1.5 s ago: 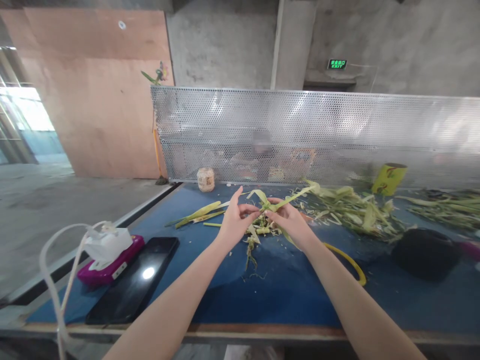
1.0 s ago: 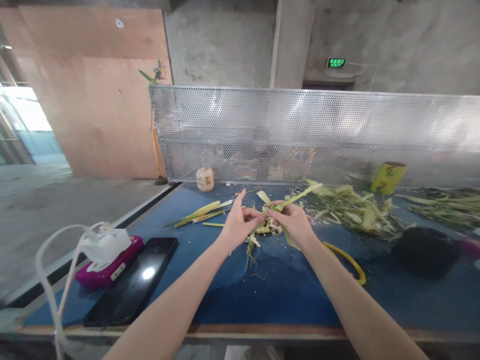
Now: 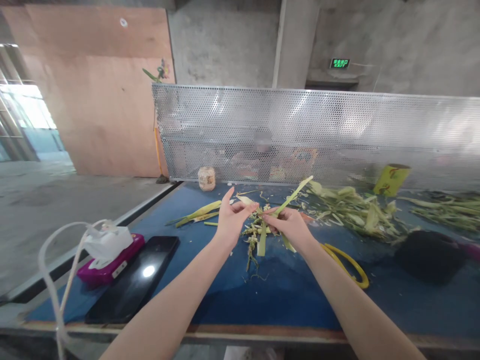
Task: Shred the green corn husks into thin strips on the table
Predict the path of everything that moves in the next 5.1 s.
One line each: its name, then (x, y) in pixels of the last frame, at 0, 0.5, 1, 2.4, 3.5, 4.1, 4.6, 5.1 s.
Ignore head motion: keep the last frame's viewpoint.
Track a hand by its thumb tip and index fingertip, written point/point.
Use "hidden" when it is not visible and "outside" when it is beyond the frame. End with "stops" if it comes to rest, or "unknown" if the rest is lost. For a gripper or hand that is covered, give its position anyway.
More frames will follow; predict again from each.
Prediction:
green corn husk with long leaves: (264, 213) (265, 209) (265, 211) (263, 206) (263, 205) (264, 204) (263, 201) (265, 204)
left hand: (257, 203)/(235, 187) (257, 203)/(229, 194) (267, 213)/(240, 191) (255, 204)/(238, 188) (252, 201)/(218, 183) (248, 199)/(212, 182) (246, 197)/(211, 184) (255, 202)/(221, 181)
right hand: (263, 216)/(263, 217) (279, 202)/(274, 204) (278, 205)/(273, 205) (267, 213)/(263, 193) (279, 202)/(273, 201) (283, 200)/(276, 196) (287, 200)/(280, 204) (266, 215)/(262, 205)

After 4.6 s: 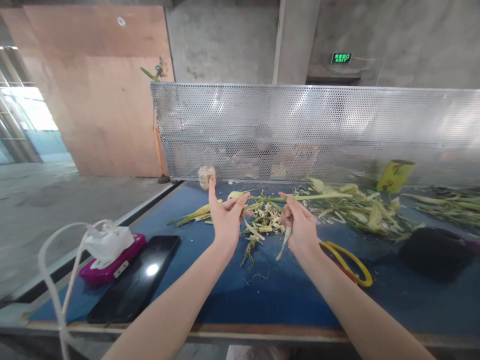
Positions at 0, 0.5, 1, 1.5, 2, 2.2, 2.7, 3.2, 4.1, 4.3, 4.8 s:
green corn husk with long leaves: (264, 199) (266, 203) (267, 204) (269, 206) (268, 204) (269, 204) (270, 203) (270, 208) (267, 213) (264, 214) (264, 209)
left hand: (247, 196)/(211, 183) (256, 201)/(221, 179) (260, 203)/(227, 180) (260, 203)/(232, 180) (250, 196)/(226, 181) (254, 198)/(224, 183) (262, 207)/(240, 188) (269, 219)/(247, 193) (263, 208)/(249, 192) (260, 205)/(246, 192) (261, 207)/(245, 185)
right hand: (289, 198)/(281, 202) (267, 213)/(263, 203) (274, 205)/(273, 204) (272, 205)/(273, 212) (277, 201)/(268, 207) (276, 202)/(267, 204) (278, 200)/(269, 200) (269, 209)/(268, 206) (266, 211)/(267, 219) (264, 214)/(265, 220) (267, 214)/(272, 205)

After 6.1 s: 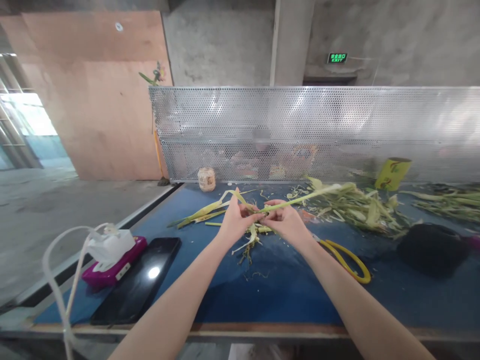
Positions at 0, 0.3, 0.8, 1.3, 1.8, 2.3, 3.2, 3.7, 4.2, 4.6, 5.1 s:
left hand: (263, 215)/(240, 188) (262, 214)/(246, 195) (264, 215)/(242, 189) (266, 216)/(252, 196) (260, 205)/(244, 188) (262, 208)/(233, 188) (260, 216)/(233, 185) (262, 223)/(235, 194) (267, 224)/(237, 198) (264, 219)/(229, 194) (261, 214)/(228, 184)
right hand: (260, 221)/(263, 217) (261, 224)/(262, 212) (268, 209)/(266, 211) (272, 203)/(271, 210) (264, 208)/(264, 210) (260, 213)/(258, 221) (262, 218)/(262, 212) (261, 216)/(262, 216) (265, 211)/(264, 211) (268, 205)/(264, 198) (265, 211)/(267, 204)

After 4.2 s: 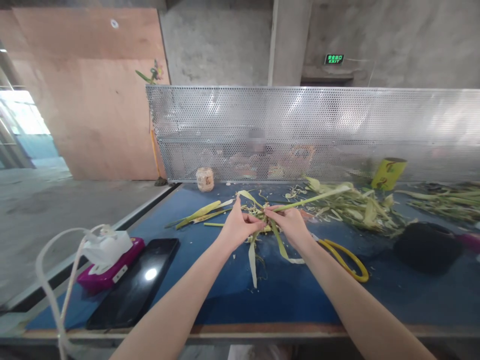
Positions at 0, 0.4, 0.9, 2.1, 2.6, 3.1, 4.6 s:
green corn husk with long leaves: (265, 212) (265, 208) (264, 208) (263, 211) (262, 211) (250, 208) (228, 191)
left hand: (267, 224)/(237, 198) (264, 219)/(228, 194) (261, 214)/(228, 184) (266, 218)/(233, 187) (264, 215)/(233, 189) (251, 204)/(228, 189) (227, 190)/(197, 180)
right hand: (265, 211)/(264, 211) (268, 205)/(264, 198) (265, 211)/(267, 204) (267, 207)/(270, 213) (266, 208)/(264, 210) (261, 224)/(249, 222) (260, 260)/(254, 253)

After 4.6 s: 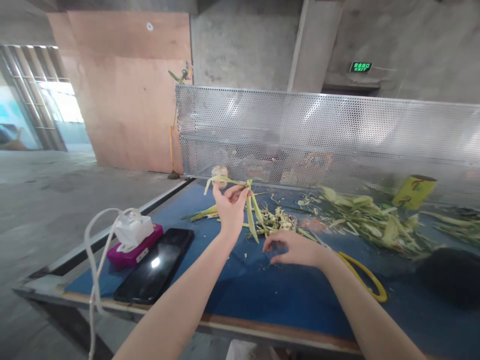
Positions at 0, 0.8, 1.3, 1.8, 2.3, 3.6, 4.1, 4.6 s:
green corn husk with long leaves: (247, 190) (252, 186) (271, 204) (278, 208) (278, 208) (276, 210) (278, 209) (277, 204)
left hand: (247, 189)/(218, 176) (253, 191)/(225, 172) (273, 205)/(254, 191) (276, 210)/(256, 184) (277, 212)/(257, 183) (271, 215)/(259, 182) (279, 216)/(260, 182) (275, 208)/(253, 180)
right hand: (272, 261)/(266, 253) (330, 203)/(325, 191) (275, 223)/(266, 219) (282, 211)/(281, 211) (282, 211)/(283, 213) (281, 215)/(279, 205) (283, 213)/(285, 214) (291, 211)/(289, 208)

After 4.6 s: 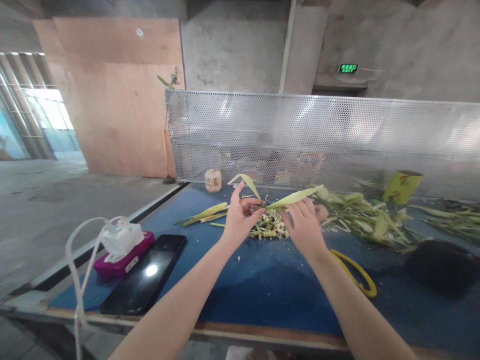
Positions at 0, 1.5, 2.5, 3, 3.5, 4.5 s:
left hand: (265, 210)/(244, 183) (266, 212)/(246, 190) (268, 218)/(252, 191) (269, 216)/(252, 190) (267, 215)/(247, 190) (266, 215)/(254, 193)
right hand: (282, 212)/(280, 209) (277, 217)/(273, 215) (275, 217)/(274, 219) (274, 217)/(276, 214) (285, 215)/(283, 219) (276, 220)/(278, 227)

